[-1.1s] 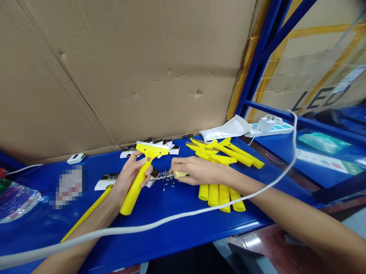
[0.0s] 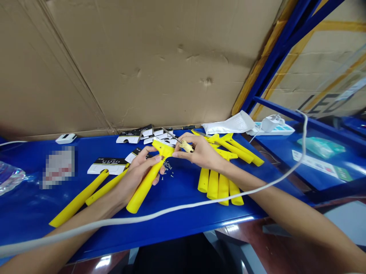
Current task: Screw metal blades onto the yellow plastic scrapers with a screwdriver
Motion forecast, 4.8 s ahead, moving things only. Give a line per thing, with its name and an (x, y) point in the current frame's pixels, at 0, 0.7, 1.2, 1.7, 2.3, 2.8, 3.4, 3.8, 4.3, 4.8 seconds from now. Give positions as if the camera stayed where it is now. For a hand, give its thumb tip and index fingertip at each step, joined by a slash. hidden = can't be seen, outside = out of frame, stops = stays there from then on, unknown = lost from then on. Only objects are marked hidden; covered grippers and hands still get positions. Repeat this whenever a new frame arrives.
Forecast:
yellow plastic scraper with blade: (152, 174) (148, 171) (148, 169) (148, 170) (147, 170) (147, 171) (148, 172) (147, 172) (146, 171) (143, 168)
yellow and black screwdriver: (185, 145) (193, 124) (192, 136) (190, 141) (188, 141) (190, 138) (191, 140) (189, 141) (190, 140) (189, 138)
left hand: (164, 156)/(158, 152) (157, 152)/(152, 147) (157, 151)/(151, 147) (157, 151)/(152, 147) (157, 151)/(150, 147) (158, 152)/(151, 147) (159, 154)/(151, 149) (158, 153)/(149, 149) (158, 152)/(148, 148) (155, 150)/(142, 145)
right hand: (171, 155)/(176, 153) (191, 133)/(188, 118) (193, 137)/(194, 133) (190, 142)/(191, 138) (191, 144)/(195, 131) (193, 140)/(197, 128) (192, 142)/(196, 132) (190, 143)/(194, 133) stops

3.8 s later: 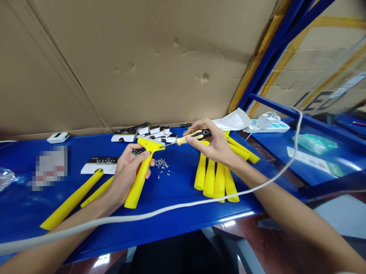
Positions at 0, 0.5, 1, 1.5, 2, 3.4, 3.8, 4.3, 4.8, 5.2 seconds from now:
left hand: (154, 152)/(144, 147) (153, 150)/(143, 146) (150, 149)/(138, 143) (151, 150)/(140, 144) (152, 151)/(142, 147) (153, 152)/(143, 148) stops

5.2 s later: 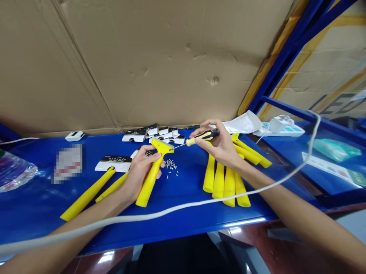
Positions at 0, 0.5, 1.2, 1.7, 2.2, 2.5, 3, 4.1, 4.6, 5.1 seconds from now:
yellow plastic scraper with blade: (153, 171) (152, 171) (151, 170) (150, 168) (149, 169) (151, 169) (151, 170) (156, 175) (161, 182) (160, 184)
yellow and black screwdriver: (194, 140) (194, 142) (222, 140) (180, 168) (184, 164) (190, 155) (194, 162) (212, 136) (201, 142) (199, 146)
left hand: (164, 154)/(155, 149) (164, 154)/(156, 150) (163, 151)/(156, 146) (161, 150)/(154, 144) (160, 150)/(155, 144) (162, 150)/(155, 144) (164, 152)/(158, 146) (168, 158)/(166, 152) (176, 167)/(175, 160) (180, 169)/(176, 163)
right hand: (195, 141)/(202, 128) (192, 142)/(201, 131) (213, 119)/(218, 122) (175, 176)/(177, 172) (177, 170)/(182, 170) (182, 161)/(189, 163) (191, 172)/(188, 168) (190, 140)/(191, 135) (183, 152)/(186, 147) (180, 156)/(181, 153)

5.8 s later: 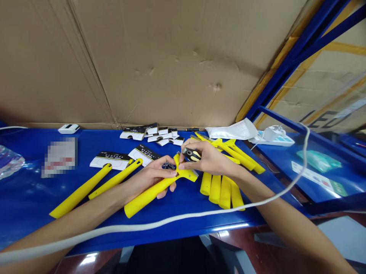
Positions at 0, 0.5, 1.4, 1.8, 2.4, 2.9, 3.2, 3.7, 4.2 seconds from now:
yellow plastic scraper with blade: (160, 186) (159, 183) (155, 176) stops
yellow and black screwdriver: (193, 155) (194, 154) (210, 126) (196, 135) (196, 138) stops
left hand: (181, 172)/(175, 166) (179, 167)/(175, 163) (171, 158)/(167, 153) (173, 159)/(169, 154) (172, 160)/(169, 153) (172, 160)/(168, 154) stops
right hand: (178, 168)/(182, 163) (179, 160)/(179, 159) (218, 126)/(231, 104) (202, 135)/(214, 118) (200, 146)/(211, 114) (197, 144)/(209, 114) (200, 143)/(211, 111) (195, 146)/(209, 111) (198, 143)/(208, 112)

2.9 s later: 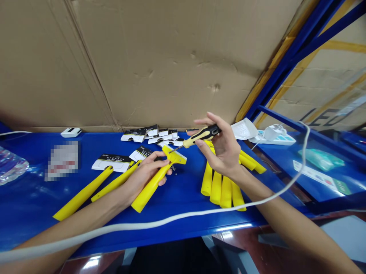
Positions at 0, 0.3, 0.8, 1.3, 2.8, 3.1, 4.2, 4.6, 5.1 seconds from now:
yellow plastic scraper with blade: (156, 178) (156, 178) (155, 177) (156, 177) (157, 177) (156, 178) (156, 179) (155, 178) (134, 155)
yellow and black screwdriver: (193, 139) (194, 140) (191, 143) (194, 141) (193, 142) (194, 141) (196, 142) (194, 140) (189, 117)
left hand: (172, 161)/(168, 155) (171, 161)/(167, 156) (170, 160)/(165, 155) (170, 159)/(165, 155) (171, 160)/(165, 156) (171, 160)/(164, 156) (171, 160)/(164, 157) (169, 159)/(162, 156) (143, 137)/(138, 130)
right hand: (197, 145)/(208, 116) (200, 145)/(209, 112) (195, 147)/(208, 113) (197, 144)/(206, 114) (192, 144)/(200, 128) (193, 145)/(200, 126) (192, 141)/(203, 134) (195, 140)/(203, 127) (174, 97)/(177, 108)

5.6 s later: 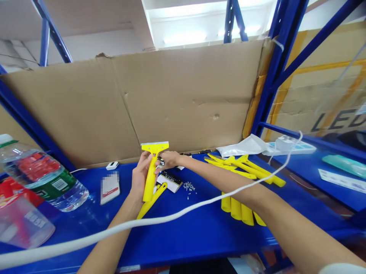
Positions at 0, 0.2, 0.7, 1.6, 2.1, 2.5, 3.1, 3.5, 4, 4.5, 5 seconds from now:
yellow plastic scraper with blade: (152, 170) (152, 171) (162, 173) (172, 178) (190, 140) (196, 146) (203, 175) (207, 165) (201, 170) (198, 166) (201, 177)
yellow and black screwdriver: (161, 161) (164, 156) (211, 152) (208, 165) (207, 165) (215, 158) (225, 155) (239, 149) (229, 159) (241, 158) (255, 158)
black and white cardboard sleeve: hidden hidden (196, 155) (196, 165) (193, 160) (198, 157) (200, 162) (209, 145) (202, 148) (196, 148) (208, 162)
left hand: (154, 155)/(150, 152) (155, 156)/(151, 153) (166, 159)/(160, 157) (177, 164)/(170, 160) (193, 132)/(183, 127) (198, 137)/(189, 130) (208, 162)/(205, 153) (191, 148)/(200, 151) (208, 155)/(204, 154) (184, 146)/(197, 151) (200, 157)/(206, 158)
right hand: (161, 171)/(159, 160) (164, 162)/(159, 156) (209, 155)/(203, 149) (211, 167)/(205, 163) (212, 169)/(203, 162) (210, 159)/(208, 155) (212, 157)/(213, 155) (222, 144)/(225, 145) (217, 156)/(216, 153) (220, 164)/(200, 158) (264, 141)/(254, 149)

